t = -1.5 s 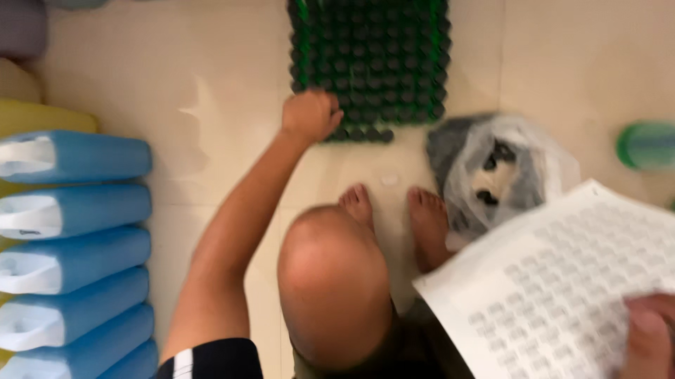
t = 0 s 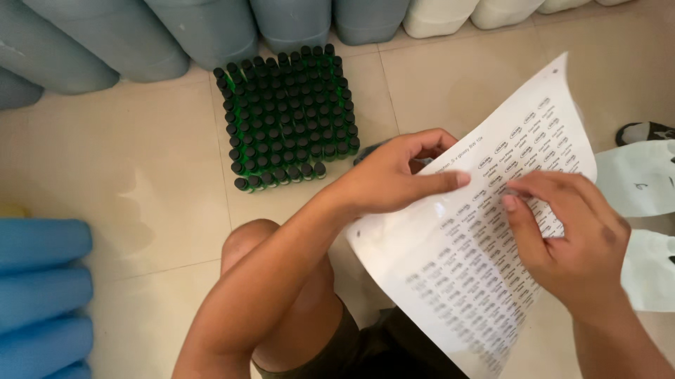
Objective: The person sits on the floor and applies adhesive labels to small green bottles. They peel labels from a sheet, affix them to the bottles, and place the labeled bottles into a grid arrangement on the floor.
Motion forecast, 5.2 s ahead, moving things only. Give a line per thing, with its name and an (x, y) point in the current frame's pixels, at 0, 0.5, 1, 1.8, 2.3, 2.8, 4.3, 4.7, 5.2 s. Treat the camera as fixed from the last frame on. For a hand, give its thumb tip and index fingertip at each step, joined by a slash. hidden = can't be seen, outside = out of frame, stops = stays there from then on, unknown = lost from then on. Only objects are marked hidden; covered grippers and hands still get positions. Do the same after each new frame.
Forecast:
white sheet of printed labels: (480, 226) (468, 234) (471, 253) (473, 241) (470, 240) (471, 239) (472, 228) (470, 222) (467, 223)
left hand: (465, 181)/(466, 167) (476, 178)/(466, 179) (486, 184)/(481, 179) (478, 183)/(463, 181) (475, 180)/(463, 178) (472, 178)/(468, 174) (482, 140)/(482, 144) (477, 144)/(474, 154) (479, 147)/(467, 161)
right hand: (513, 189)/(514, 186) (493, 178)/(489, 174) (501, 181)/(503, 177) (498, 176)/(497, 168) (499, 176)/(495, 173) (492, 173)/(492, 172) (495, 161)/(486, 169) (504, 149)/(499, 153) (506, 148)/(484, 159)

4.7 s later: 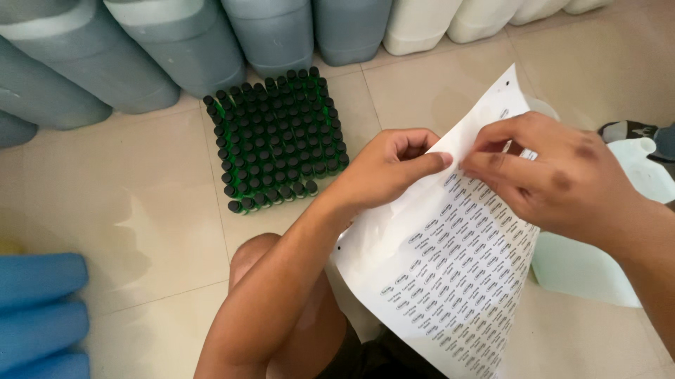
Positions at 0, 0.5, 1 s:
left hand: (450, 157)/(448, 167) (451, 161)/(442, 174) (443, 158)/(423, 172)
right hand: (476, 160)/(471, 164) (476, 159)/(456, 171) (461, 166)/(464, 169)

